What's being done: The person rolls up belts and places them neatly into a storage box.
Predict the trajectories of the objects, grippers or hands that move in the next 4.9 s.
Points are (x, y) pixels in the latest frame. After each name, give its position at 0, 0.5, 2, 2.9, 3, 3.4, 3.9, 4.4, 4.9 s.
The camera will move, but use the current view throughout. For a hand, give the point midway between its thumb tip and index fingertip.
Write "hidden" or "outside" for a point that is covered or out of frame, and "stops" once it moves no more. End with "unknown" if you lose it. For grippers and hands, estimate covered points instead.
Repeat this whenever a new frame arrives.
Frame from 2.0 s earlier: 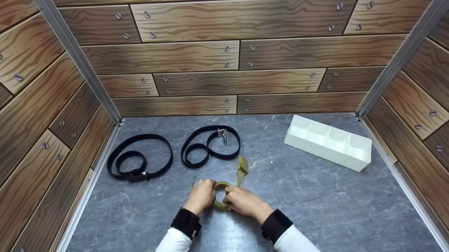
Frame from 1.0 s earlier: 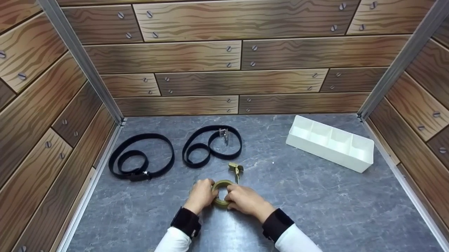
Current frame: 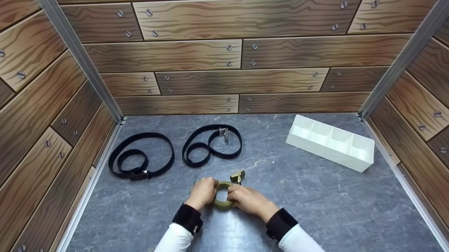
olive-green belt: (224, 194) (231, 186) (234, 170) (233, 181) (232, 181) (235, 182) (254, 174) (303, 144) (341, 129)
left hand: (224, 191) (228, 185) (228, 171) (232, 176) (232, 176) (235, 176) (234, 185) (225, 193) (225, 193)
right hand: (237, 206) (241, 189) (252, 166) (243, 177) (242, 178) (245, 179) (262, 171) (313, 141) (350, 127)

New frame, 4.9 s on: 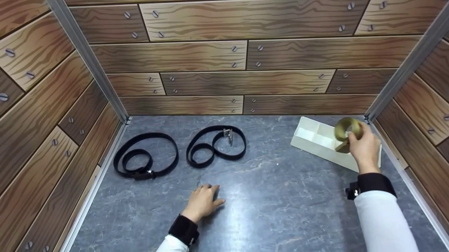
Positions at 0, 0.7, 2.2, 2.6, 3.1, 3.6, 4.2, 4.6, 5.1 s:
olive-green belt: (347, 132) (342, 142) (340, 143) (340, 143) (341, 148) stops
black belt with silver buckle: (216, 145) (216, 145) (216, 145) (216, 145) (216, 145) (216, 145) (217, 147) (226, 153) (237, 162)
left hand: (228, 194) (226, 196) (224, 197) (225, 197) (221, 183) (221, 171) (219, 176) (217, 180) (214, 187)
right hand: (357, 129) (350, 143) (342, 148) (342, 147) (306, 147) (249, 167) (244, 165) (259, 172) (282, 182)

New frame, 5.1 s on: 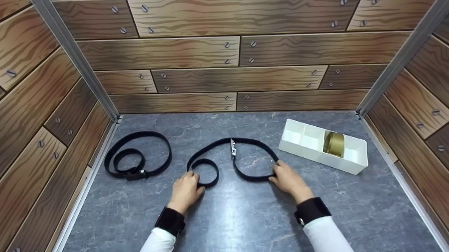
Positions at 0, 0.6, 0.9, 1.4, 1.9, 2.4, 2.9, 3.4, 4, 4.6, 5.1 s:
left hand: (208, 185) (211, 188) (216, 189) (223, 187) (222, 199) (225, 205) (212, 190) (214, 193) (217, 193) stops
right hand: (276, 178) (288, 181) (281, 185) (250, 180) (259, 177) (232, 183) (230, 182) (226, 185) (222, 187) (224, 193) (222, 196)

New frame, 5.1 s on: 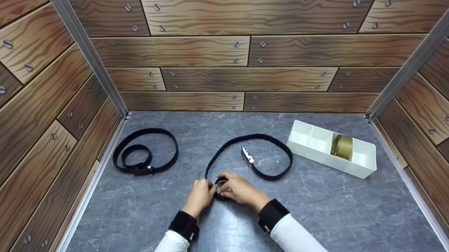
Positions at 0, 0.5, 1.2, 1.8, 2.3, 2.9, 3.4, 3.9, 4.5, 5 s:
right hand: (227, 195) (237, 184) (233, 183) (230, 194) (228, 195) (230, 187) (235, 199) (233, 199) (237, 182) (236, 189)

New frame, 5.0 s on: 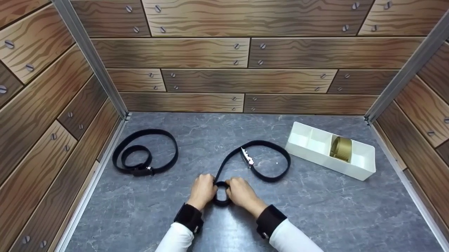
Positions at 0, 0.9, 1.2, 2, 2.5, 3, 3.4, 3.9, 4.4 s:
black belt with silver buckle: (245, 168) (245, 169) (245, 169) (245, 169) (244, 170) (245, 170) (238, 165) (234, 159) (235, 159)
left hand: (221, 187) (221, 188) (224, 186) (223, 187) (225, 186) (221, 185) (210, 185) (202, 186) (205, 186)
right hand: (235, 190) (238, 193) (239, 192) (239, 193) (238, 191) (246, 172) (258, 174) (283, 173) (272, 168)

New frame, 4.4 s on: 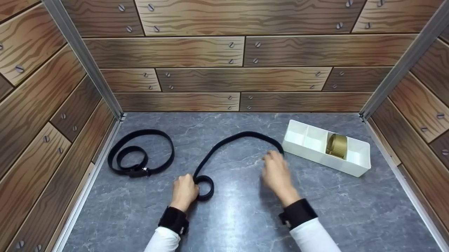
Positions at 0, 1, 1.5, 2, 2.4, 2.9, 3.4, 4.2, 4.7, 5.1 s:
black belt with silver buckle: (232, 158) (238, 165) (240, 166) stops
left hand: (202, 186) (216, 191) (218, 192) (220, 191) (220, 191) (221, 189) stops
right hand: (269, 166) (228, 191) (230, 195) (235, 194) (234, 193) (237, 194) (236, 190) (237, 190) (236, 188) (234, 188)

